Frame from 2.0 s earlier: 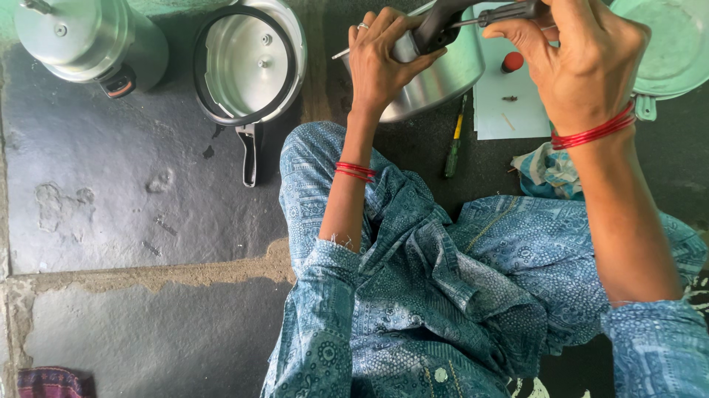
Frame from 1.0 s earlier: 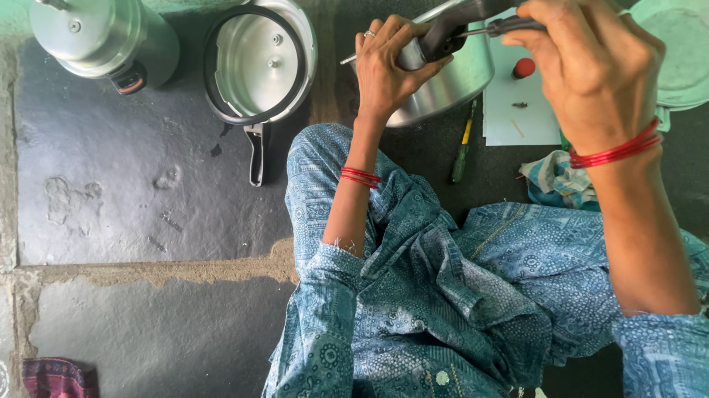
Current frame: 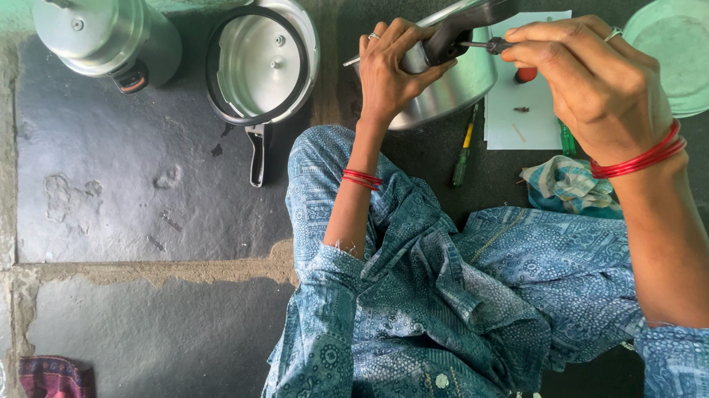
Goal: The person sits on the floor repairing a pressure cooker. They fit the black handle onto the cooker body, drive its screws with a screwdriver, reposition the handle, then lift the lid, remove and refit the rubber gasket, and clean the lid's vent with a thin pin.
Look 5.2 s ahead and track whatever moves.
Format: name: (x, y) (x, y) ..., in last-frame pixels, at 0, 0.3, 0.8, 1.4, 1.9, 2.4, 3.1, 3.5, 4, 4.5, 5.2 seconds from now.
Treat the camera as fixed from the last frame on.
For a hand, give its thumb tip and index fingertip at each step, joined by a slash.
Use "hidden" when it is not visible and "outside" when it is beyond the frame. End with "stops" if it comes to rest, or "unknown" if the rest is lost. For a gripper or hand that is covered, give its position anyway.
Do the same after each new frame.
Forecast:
black-handled screwdriver: (503, 45) (502, 43) (499, 45) (502, 49) (504, 39) (506, 43) (507, 48) (514, 45) (515, 44) (520, 48) (523, 45)
right hand: (541, 52)/(526, 57) (541, 46)/(523, 50) (533, 48)/(518, 50) (487, 69)/(550, 71) (511, 34)/(536, 34) (511, 46)/(552, 41) (521, 62)/(541, 47) (544, 66)/(549, 48) (545, 54)/(555, 46) (539, 54)/(573, 63) (541, 49)/(556, 39)

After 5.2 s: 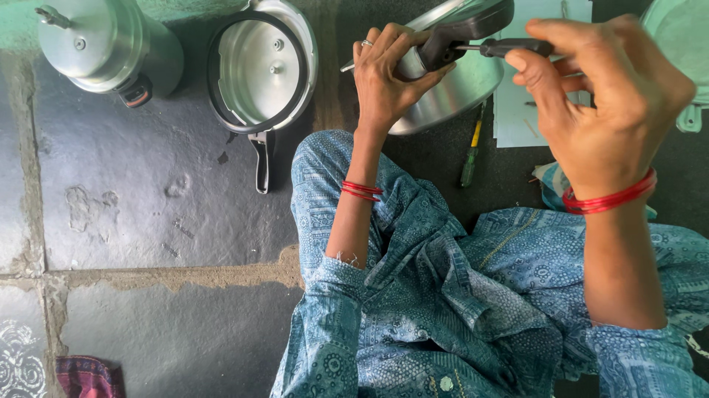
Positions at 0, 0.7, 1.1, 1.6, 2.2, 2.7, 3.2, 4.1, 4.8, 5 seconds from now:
black-handled screwdriver: (505, 48) (518, 47) (510, 53) (514, 41) (515, 50) (509, 59) (512, 50) (472, 54) (448, 51) (431, 60)
right hand: (526, 51)/(540, 40) (541, 45)/(543, 40) (519, 68)/(519, 44) (520, 48)/(531, 30) (514, 62)/(538, 50) (503, 62)/(554, 63) (531, 56)/(539, 43) (531, 78)/(551, 63) (526, 60)/(528, 41) (516, 65)/(513, 48)

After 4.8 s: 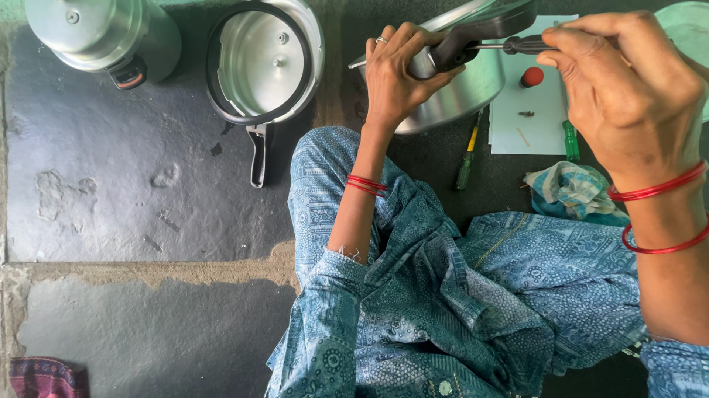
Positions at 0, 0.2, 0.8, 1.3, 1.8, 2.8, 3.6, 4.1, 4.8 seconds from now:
steel pressure cooker body: (446, 75) (445, 76) (442, 74) (438, 75) (431, 73) (462, 92) (463, 94) (458, 88) (447, 85)
black cooker handle: (483, 29) (483, 28) (482, 28) (484, 30) (490, 33) (460, 58) (458, 54) (463, 49) (473, 42)
black-handled screwdriver: (523, 45) (514, 52) (498, 61) (480, 55) (464, 53) (517, 159) (500, 158) stops
small metal screw: (526, 114) (526, 114) (526, 114) (526, 114) (526, 114) (526, 114) (528, 131) (534, 70) hidden
left hand: (459, 68)/(441, 41) (459, 68)/(440, 39) (458, 70)/(439, 39) (457, 69)/(439, 38) (458, 71)/(443, 35) (463, 81)/(443, 50) (458, 89)/(437, 61) (464, 82)/(442, 50) (451, 83)/(441, 47)
right hand: (557, 66)/(563, 48) (549, 70)/(551, 53) (533, 82)/(533, 63) (518, 67)/(504, 53) (485, 68)/(506, 40) (522, 156)/(518, 153) (528, 133)/(523, 125) (529, 87)/(530, 75) (477, 85)/(471, 73)

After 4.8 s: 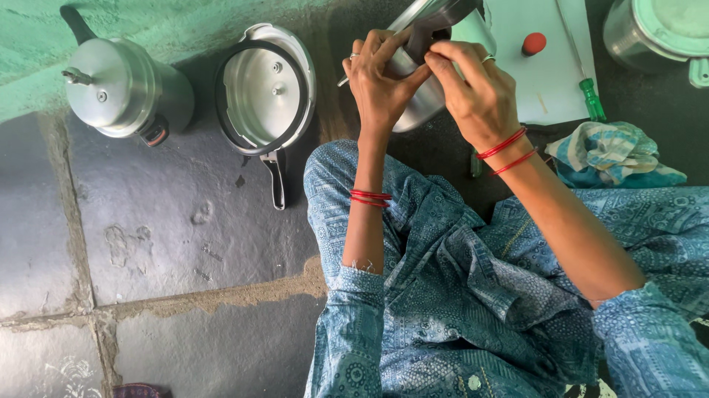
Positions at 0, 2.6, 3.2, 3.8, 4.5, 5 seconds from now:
steel pressure cooker body: (425, 69) hidden hidden (416, 80) stops
black cooker handle: (441, 19) hidden hidden (421, 48) stops
right hand: (447, 63)/(435, 54) (444, 47)/(440, 41) (444, 43)/(445, 45) (444, 46)/(446, 45) (441, 51)/(448, 45) (429, 46)/(426, 43)

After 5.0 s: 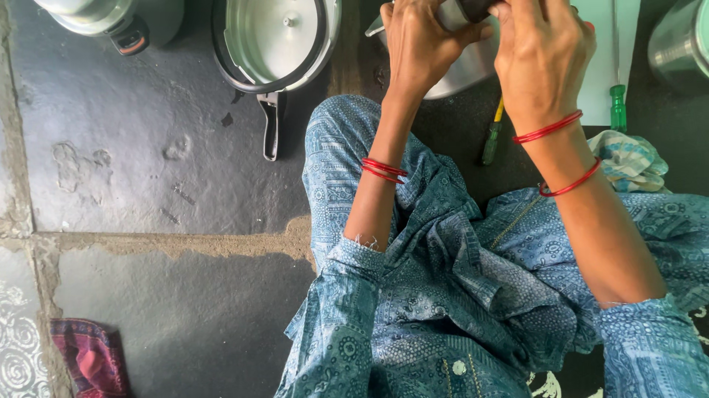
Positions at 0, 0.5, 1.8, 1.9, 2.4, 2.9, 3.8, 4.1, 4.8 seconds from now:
steel pressure cooker body: (456, 46) (457, 42) (458, 40) (459, 40) (457, 40) (457, 42) (460, 38) (458, 37) (466, 28)
black cooker handle: (475, 8) (478, 1) outside outside outside outside outside outside outside
left hand: (487, 30)/(455, 4) (485, 25)/outside (487, 23)/outside (487, 24)/outside (485, 24)/outside (485, 23)/outside (490, 19)/outside (490, 19)/outside (500, 29)/outside
right hand: (507, 8)/(508, 2) (500, 11)/outside (500, 13)/(500, 3) (499, 11)/(503, 3) (502, 12)/outside (500, 9)/(506, 4) outside outside outside

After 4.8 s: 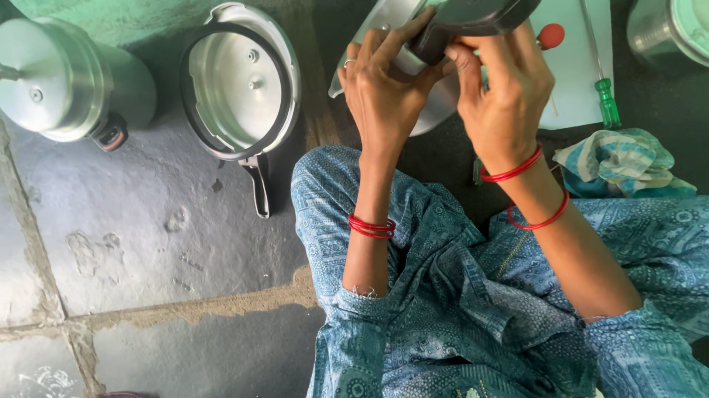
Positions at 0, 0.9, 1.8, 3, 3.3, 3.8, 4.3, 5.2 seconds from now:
steel pressure cooker body: (419, 69) (427, 58) (426, 55) (426, 61) (425, 61) (435, 63) (421, 67) (412, 70)
black cooker handle: (471, 19) (467, 12) (467, 26) (465, 28) (468, 29) (460, 26) (417, 28) (417, 38)
black-handled screwdriver: (505, 122) (505, 122) (505, 122) (505, 122) (505, 122) (505, 122) (526, 135) (493, 65)
left hand: (455, 62)/(425, 9) (452, 60)/(425, 7) (453, 66)/(426, 13) (452, 68)/(425, 16) (451, 69)/(424, 16) (452, 72)/(422, 19) (430, 66)/(388, 35) (434, 65)/(399, 25)
right hand: (456, 40)/(461, 29) (462, 47)/(458, 38) (459, 53)/(468, 41) (460, 56)/(471, 43) (452, 53)/(463, 42) (527, 59)/(527, 68) (535, 152)/(555, 141) (573, 82)/(532, 77)

